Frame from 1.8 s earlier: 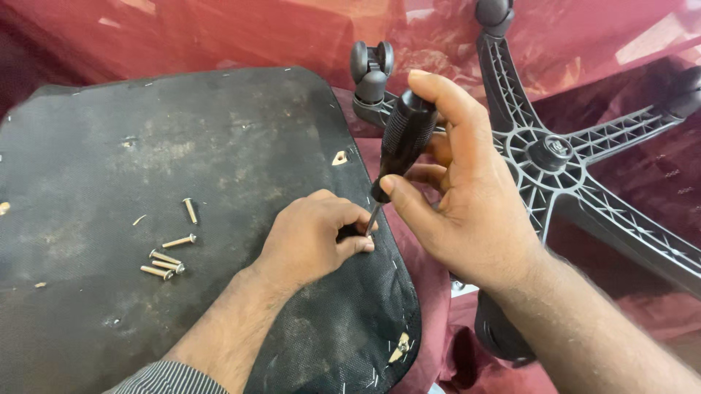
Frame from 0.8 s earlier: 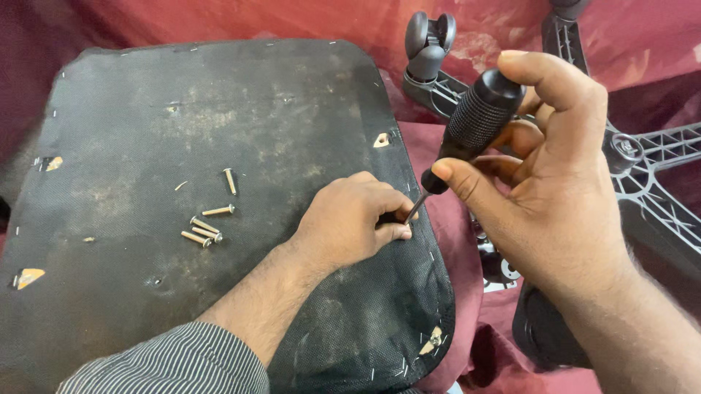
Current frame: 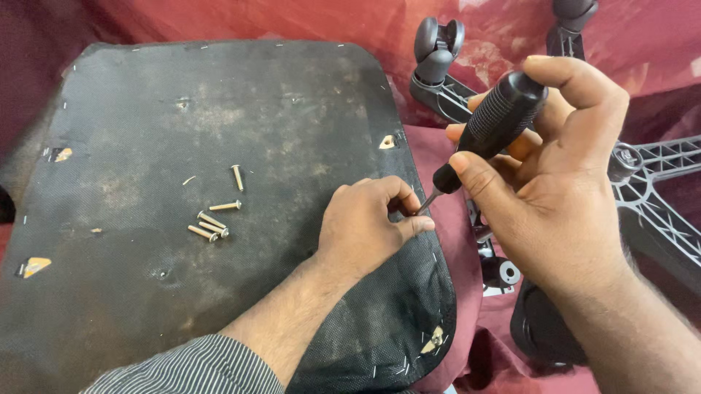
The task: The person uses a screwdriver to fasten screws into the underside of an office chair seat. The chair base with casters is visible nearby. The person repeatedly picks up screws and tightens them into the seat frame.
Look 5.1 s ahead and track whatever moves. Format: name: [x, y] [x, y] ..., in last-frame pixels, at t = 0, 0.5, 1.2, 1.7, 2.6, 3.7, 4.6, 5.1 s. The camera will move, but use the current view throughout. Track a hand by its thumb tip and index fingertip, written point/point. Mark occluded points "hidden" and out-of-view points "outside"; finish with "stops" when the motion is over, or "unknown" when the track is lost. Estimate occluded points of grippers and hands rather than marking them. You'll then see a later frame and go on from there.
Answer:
black-handled screwdriver: [490, 129] [499, 133] [502, 131] [504, 129] [499, 131] [508, 138] [505, 129] [506, 123]
left hand: [433, 227]/[412, 213] [427, 224]/[415, 211] [428, 227]/[410, 215] [419, 221]/[418, 213] [429, 231]/[415, 212] [425, 228]/[414, 213] [412, 217]/[421, 220] [419, 216]/[423, 211]
right hand: [465, 159]/[539, 68] [464, 153]/[532, 67] [462, 158]/[533, 74] [463, 157]/[534, 80] [463, 162]/[538, 68] [470, 155]/[537, 68] [464, 154]/[535, 78] [472, 152]/[524, 88]

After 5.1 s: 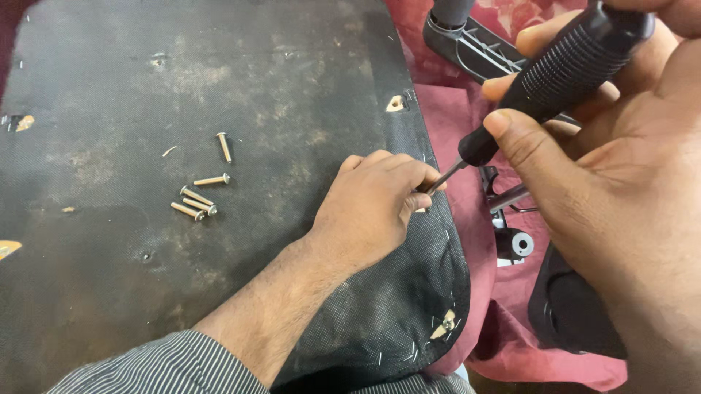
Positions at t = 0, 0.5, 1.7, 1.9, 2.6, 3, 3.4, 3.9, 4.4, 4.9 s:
black-handled screwdriver: [548, 83] [544, 84] [539, 85] [537, 82] [526, 86] [528, 81] [524, 78] [521, 88] [530, 86] [529, 83]
left hand: [430, 194]/[433, 189] [434, 206]/[432, 192] [430, 208]/[431, 196] stops
right hand: [501, 120]/[577, 36] [512, 131]/[596, 18] [514, 136]/[621, 21] [508, 131]/[631, 9] [488, 124]/[625, 12] [495, 122]/[618, 5] [492, 129]/[610, 1] [482, 128]/[613, 27] [503, 119]/[620, 32] [493, 127]/[625, 22]

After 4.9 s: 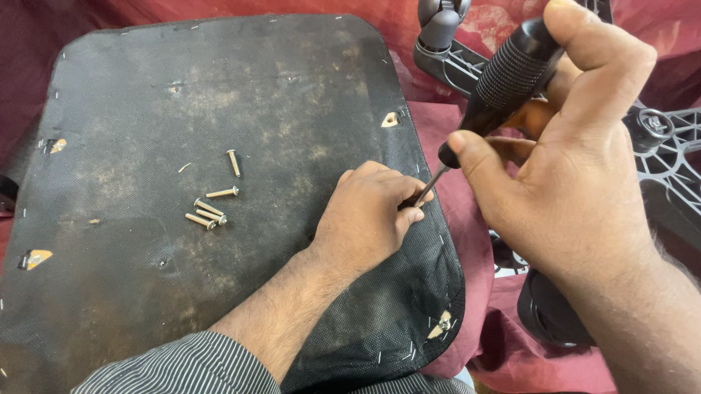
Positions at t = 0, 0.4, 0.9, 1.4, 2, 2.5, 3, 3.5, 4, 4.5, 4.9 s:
black-handled screwdriver: [498, 93] [504, 93] [504, 97] [493, 99] [489, 99] [494, 97] [492, 100] [487, 101] stops
left hand: [424, 215]/[422, 201] [425, 214]/[425, 200] [382, 196]/[418, 159] [386, 192]/[413, 177] [406, 205]/[417, 193] [412, 210]/[418, 193] stops
right hand: [473, 134]/[573, 36] [481, 131]/[578, 47] [493, 137]/[573, 48] [475, 144]/[561, 41] [465, 141]/[554, 23] [473, 143]/[559, 24] [467, 141]/[550, 20] [456, 149]/[540, 19] [447, 164]/[546, 6] [446, 166]/[548, 5] [448, 165]/[553, 9]

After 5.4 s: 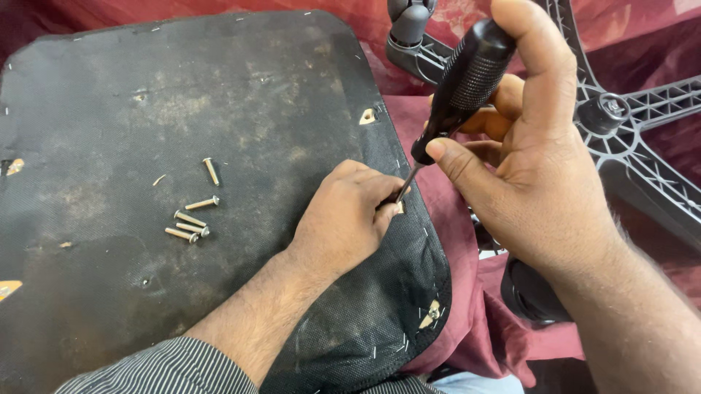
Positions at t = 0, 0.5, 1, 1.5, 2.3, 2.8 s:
black-handled screwdriver: [460, 94] [457, 97] [460, 98] [477, 100] [473, 108] [471, 111]
right hand: [435, 151]/[513, 4] [442, 145]/[510, 8] [451, 132]/[509, 14] [499, 101]/[527, 25] [458, 139]/[530, 47] [445, 143]/[518, 40]

